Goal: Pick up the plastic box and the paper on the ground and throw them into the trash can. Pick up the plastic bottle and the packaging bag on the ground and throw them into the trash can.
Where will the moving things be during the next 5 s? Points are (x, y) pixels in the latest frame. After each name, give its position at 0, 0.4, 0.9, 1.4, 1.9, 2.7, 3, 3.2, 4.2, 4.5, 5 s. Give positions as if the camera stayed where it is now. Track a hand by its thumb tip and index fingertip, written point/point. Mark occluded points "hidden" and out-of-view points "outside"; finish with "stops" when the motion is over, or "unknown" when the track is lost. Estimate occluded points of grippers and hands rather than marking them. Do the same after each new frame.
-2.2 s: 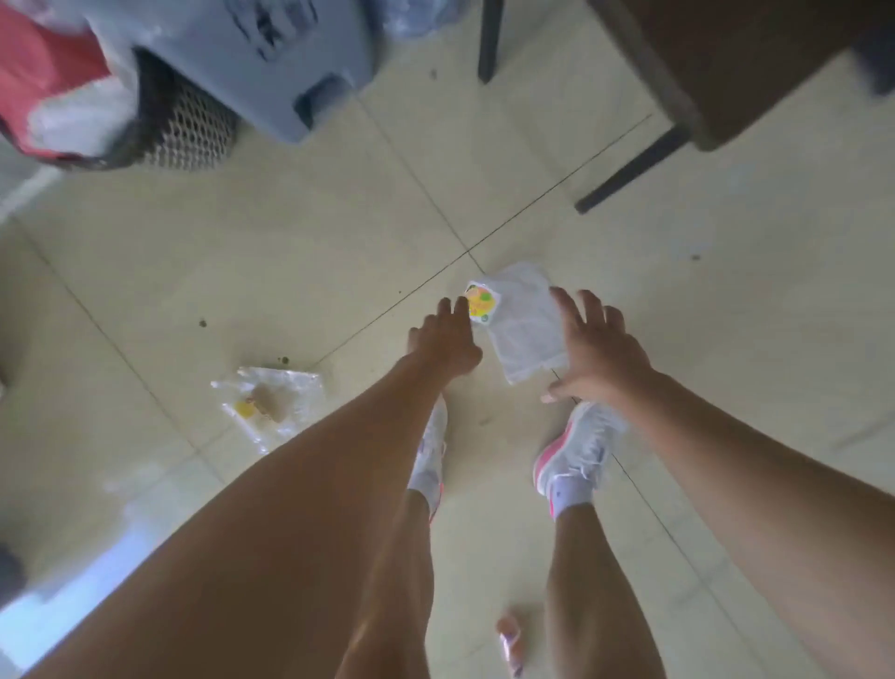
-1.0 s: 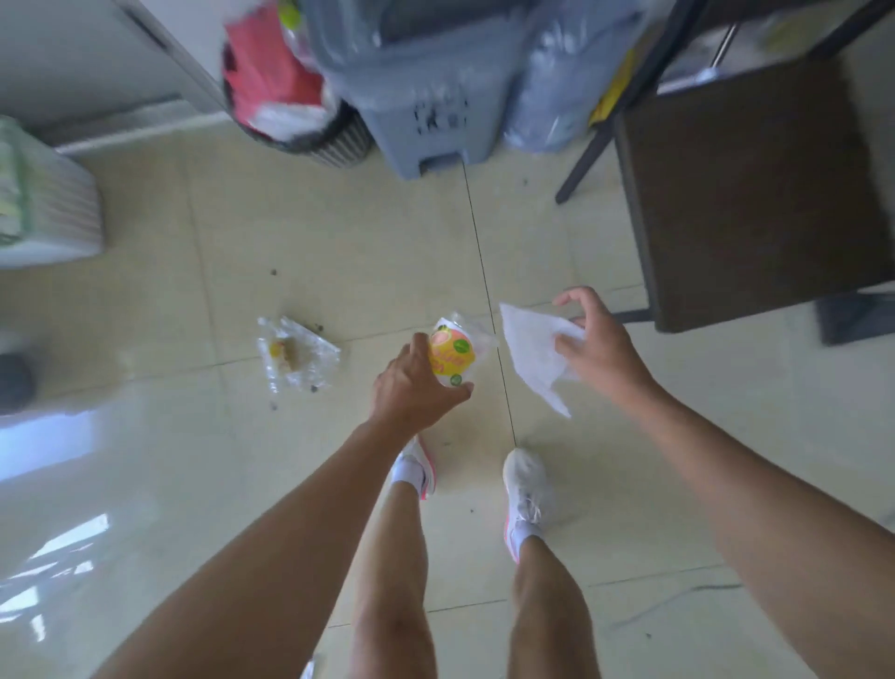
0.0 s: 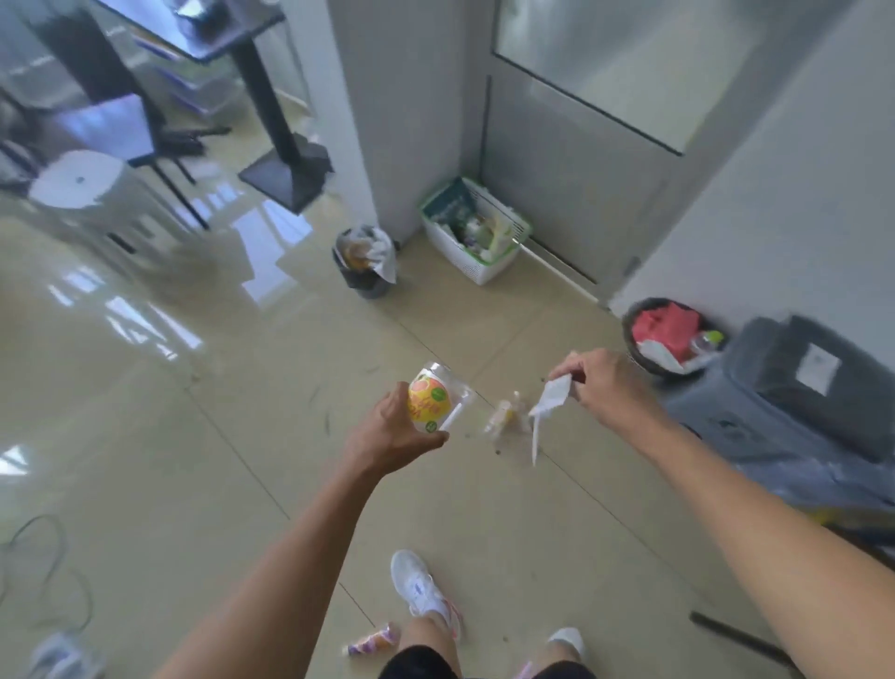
clear plastic box with yellow fruit label: (434, 400) (329, 286) (304, 182) (300, 183) (340, 227) (369, 231) (362, 236) stops
white paper tissue: (550, 400) (435, 256) (389, 185) (360, 172) (363, 220) (368, 216) (368, 216) (368, 216) hidden hidden hidden
left hand: (445, 434)/(416, 408) (343, 316)/(318, 297) (317, 197)/(293, 190) (306, 184)/(292, 192) (347, 226)/(332, 233) (375, 232)/(360, 232) (357, 223)/(346, 218) (339, 190)/(323, 181) (487, 227)/(542, 196) (490, 334)/(550, 307) (492, 364)/(536, 340)
right hand: (563, 385)/(553, 381) (443, 232)/(458, 225) (377, 154)/(378, 161) (361, 160)/(360, 158) (371, 212)/(369, 210) (382, 223)/(377, 223) (377, 200)/(381, 199) (366, 162)/(371, 154) (554, 297)/(612, 305) (552, 449)/(613, 472) (583, 411)/(626, 405)

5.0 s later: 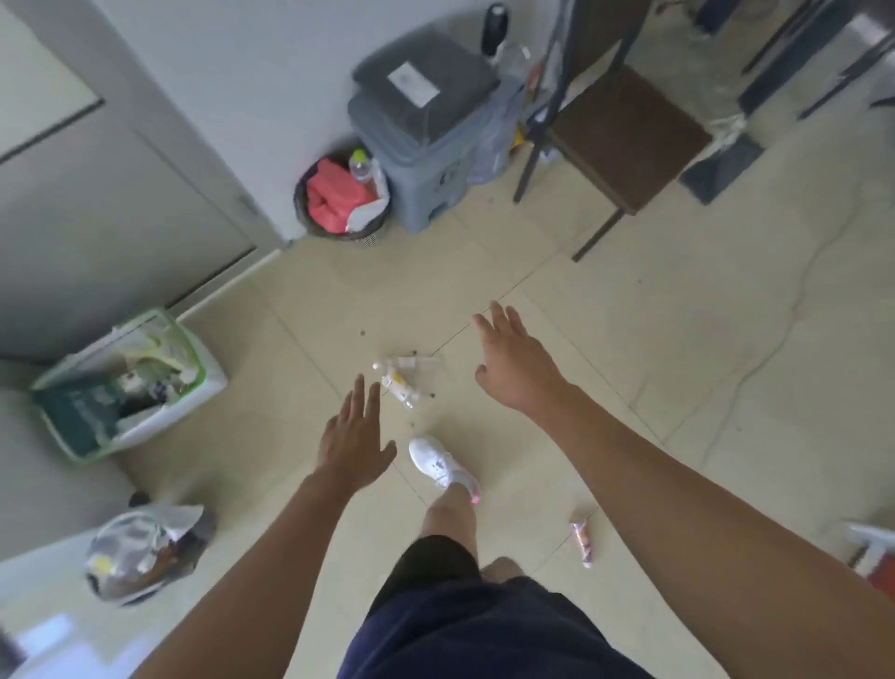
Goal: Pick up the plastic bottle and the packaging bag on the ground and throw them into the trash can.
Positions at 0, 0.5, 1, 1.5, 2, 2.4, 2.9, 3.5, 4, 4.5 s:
clear plastic bottle with white and yellow label: (397, 384) (397, 384) (390, 375) (353, 398) (210, 504) (104, 648) outside (114, 612) (119, 595) (154, 559)
transparent packaging bag: (421, 372) (421, 372) (411, 369) (382, 368) (243, 423) (119, 550) (80, 588) (113, 577) (137, 562) hidden
left hand: (395, 441)/(371, 379) (377, 386)/(343, 364) (405, 375)/(389, 387) (366, 394)/(363, 406) (230, 475)/(233, 499) (122, 623)/(130, 643) outside (105, 611)/(122, 619) (116, 594)/(131, 593) (132, 566)/(146, 570)
right hand: (485, 361)/(482, 311) (400, 324)/(375, 296) (410, 361)/(403, 349) (373, 356)/(365, 352) (193, 395)/(205, 418) (90, 522)/(79, 542) (36, 576)/(12, 598) (86, 582)/(82, 585) (120, 575)/(123, 589) (113, 573)/(122, 576)

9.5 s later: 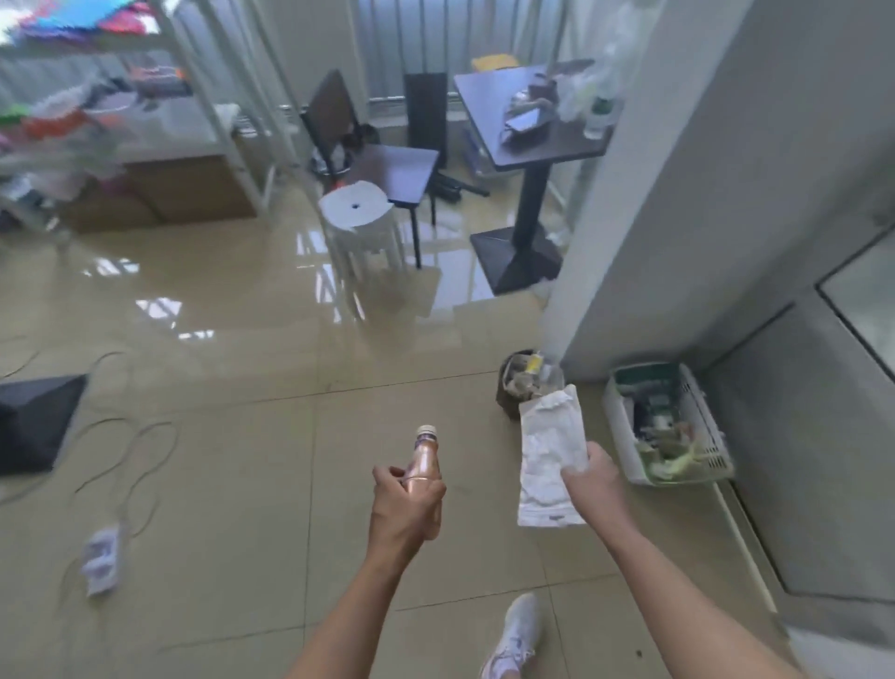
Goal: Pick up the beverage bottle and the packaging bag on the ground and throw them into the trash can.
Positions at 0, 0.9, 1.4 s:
small orange beverage bottle with purple label: (424, 480) (507, 339) (524, 359)
silvery white packaging bag: (551, 458) (560, 349) (546, 374)
left hand: (441, 481)/(407, 476) (518, 319)/(502, 337) (525, 357)/(519, 353)
right hand: (570, 471)/(565, 460) (578, 355)/(569, 352) (552, 380)/(542, 377)

